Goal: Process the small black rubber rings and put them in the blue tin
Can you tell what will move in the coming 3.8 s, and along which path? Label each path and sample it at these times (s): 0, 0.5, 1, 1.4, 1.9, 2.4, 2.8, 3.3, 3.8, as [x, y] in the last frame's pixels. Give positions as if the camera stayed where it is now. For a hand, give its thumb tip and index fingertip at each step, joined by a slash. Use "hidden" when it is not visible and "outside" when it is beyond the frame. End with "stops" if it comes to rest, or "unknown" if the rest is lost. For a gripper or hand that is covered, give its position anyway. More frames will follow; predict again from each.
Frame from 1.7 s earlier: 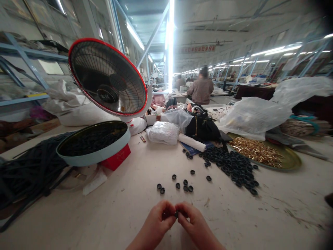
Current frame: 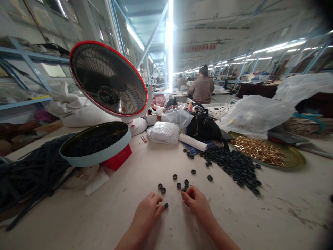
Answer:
small black rubber ring: [184, 190] [171, 186] stops
small black rubber ring: [166, 206] [172, 206] [175, 214] [176, 215] [174, 208] [178, 210] [172, 205] [179, 208] [178, 207]
left hand: [160, 203]/[162, 203] [173, 211]/[175, 208] [177, 217]/[183, 208] [176, 217]/[177, 214] [172, 212]/[176, 210] [179, 215]/[177, 212] [171, 205]/[170, 206] [179, 211]/[179, 208] [178, 208]/[174, 204]
right hand: [182, 192]/[187, 197] [175, 207]/[175, 213] [177, 216]/[179, 219] [177, 214]/[180, 217] [177, 210]/[179, 213] [179, 209]/[173, 206] [174, 209]/[172, 212] [177, 210]/[178, 208] [179, 211]/[181, 211]

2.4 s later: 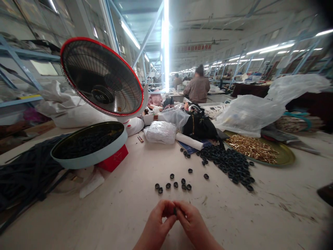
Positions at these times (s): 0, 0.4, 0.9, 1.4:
small black rubber ring: [175, 210] [169, 205] [176, 208] [174, 207]
left hand: [175, 216]/[174, 213] [168, 206]/[167, 207] [175, 212]/[176, 209] [175, 208]/[171, 205]
right hand: [176, 209]/[170, 207] [171, 210]/[170, 212] [174, 211]/[175, 209] [176, 212]/[178, 211]

